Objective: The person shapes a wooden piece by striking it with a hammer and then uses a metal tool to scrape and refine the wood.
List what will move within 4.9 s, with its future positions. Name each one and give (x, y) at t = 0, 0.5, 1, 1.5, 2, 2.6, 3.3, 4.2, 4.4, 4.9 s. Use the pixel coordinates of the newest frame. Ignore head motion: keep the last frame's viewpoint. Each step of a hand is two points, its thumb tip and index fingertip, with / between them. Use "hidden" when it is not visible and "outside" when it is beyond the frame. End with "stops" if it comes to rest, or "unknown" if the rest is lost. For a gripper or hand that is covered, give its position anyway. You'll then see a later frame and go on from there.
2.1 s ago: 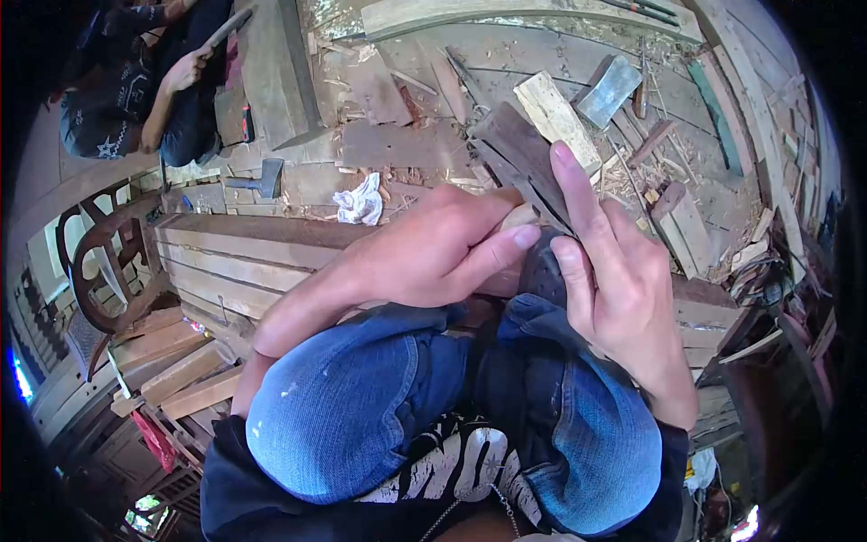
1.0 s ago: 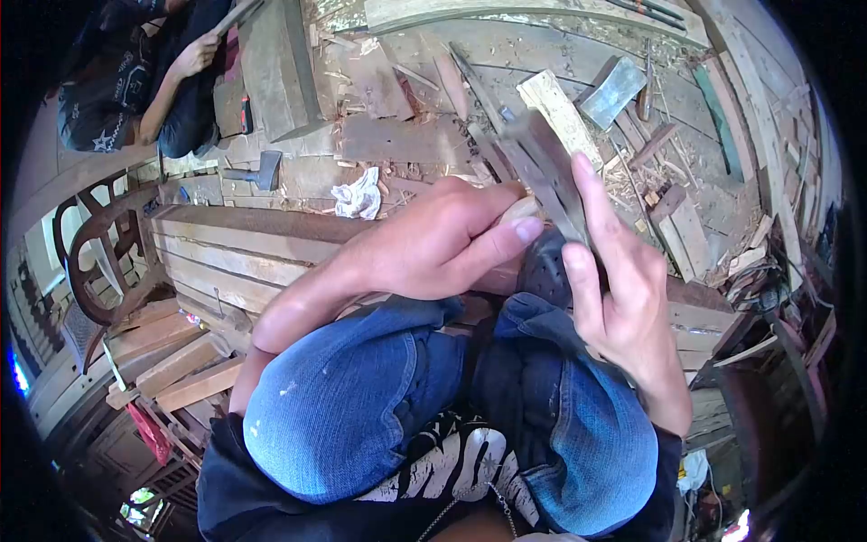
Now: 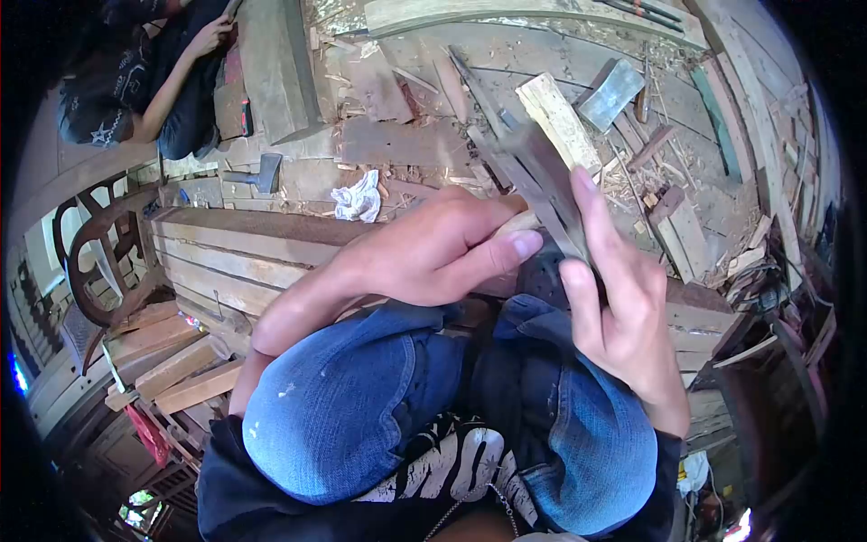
long light wooden stick: (518, 224) (518, 223) (519, 221) (522, 219) (517, 220) (513, 225) (509, 220) (453, 244) (460, 250) (460, 250)
dark flat sanding block tool: (545, 190) (533, 178) (521, 164) (522, 163) (517, 163) (517, 172) (513, 167) (600, 176) (565, 128) (528, 118)
left hand: (536, 247)/(515, 247) (534, 239)/(508, 243) (535, 246)/(515, 243) (531, 240)/(512, 244) (530, 244)/(511, 246) (529, 245)/(506, 244) (521, 244)/(513, 240) (486, 282)/(448, 277) (491, 293)/(489, 277) (497, 291)/(507, 274)
right hand: (568, 254)/(572, 169) (558, 245)/(563, 159) (558, 242)/(557, 151) (559, 237)/(557, 146) (553, 240)/(554, 149) (550, 246)/(547, 155) (546, 242)/(548, 146) (568, 264)/(619, 141) (531, 232)/(556, 106) (494, 220)/(524, 109)

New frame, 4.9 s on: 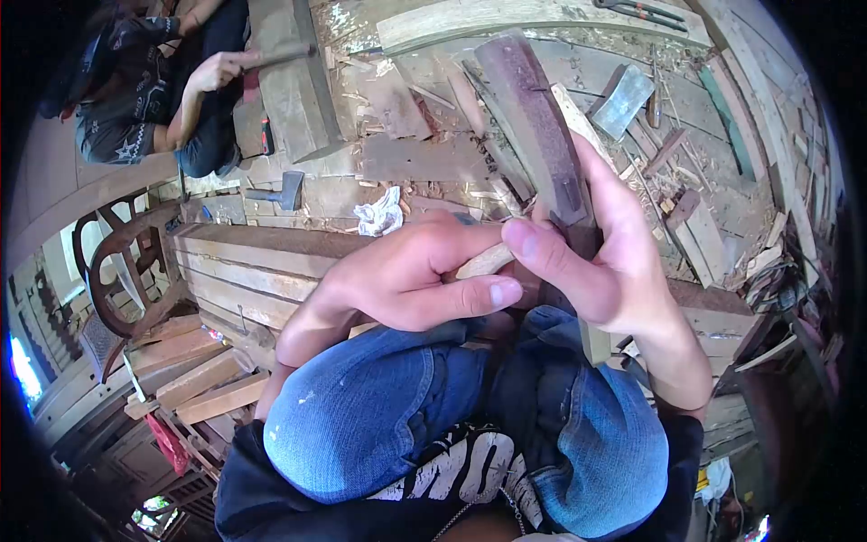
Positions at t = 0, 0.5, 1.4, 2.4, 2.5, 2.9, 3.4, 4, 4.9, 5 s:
long light wooden stick: (481, 264) (488, 249) (314, 378) (466, 246) (461, 249) (466, 258) (454, 267) (529, 167) (537, 168) (526, 179)
dark flat sanding block tool: (539, 135) (564, 141) (597, 166) (602, 163) (591, 175) (539, 160) (534, 155) (550, 133) (565, 131) (540, 147)
left hand: (516, 302)/(525, 286) (521, 289)/(526, 273) (459, 357)/(372, 243) (530, 184)/(526, 182) (522, 176)/(512, 172) (532, 187)/(533, 175) (525, 189)/(528, 182) (518, 194)/(522, 181) stops
right hand: (512, 235)/(536, 126) (526, 233)/(557, 132) (546, 208)/(542, 156) (597, 179)/(625, 143) (589, 193)/(610, 155) (556, 197)/(556, 155) (567, 199)/(540, 156) (567, 185)/(553, 132) (574, 180)/(562, 126) (557, 197)/(547, 145)

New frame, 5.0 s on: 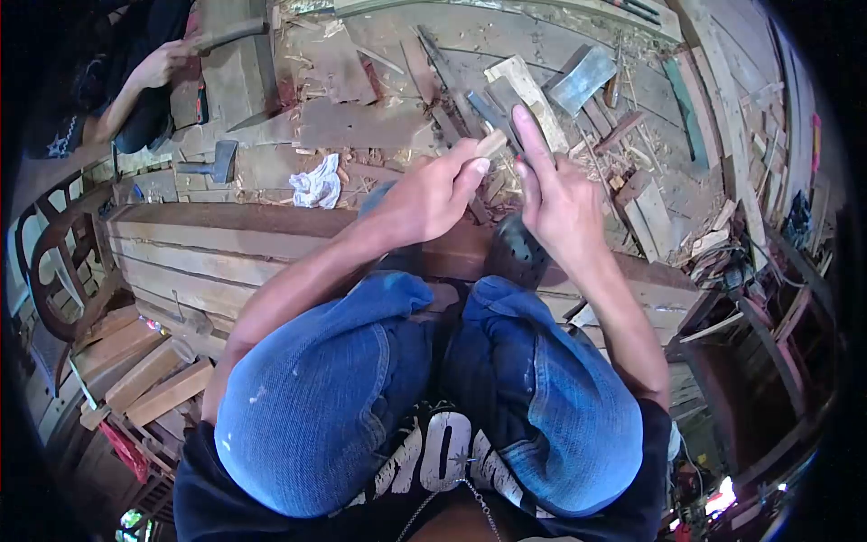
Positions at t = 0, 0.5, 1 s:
dark flat sanding block tool: (508, 114) (517, 100) (532, 94)
right hand: (520, 167)/(519, 112) (526, 155)/(527, 99) (546, 143)/(543, 87)

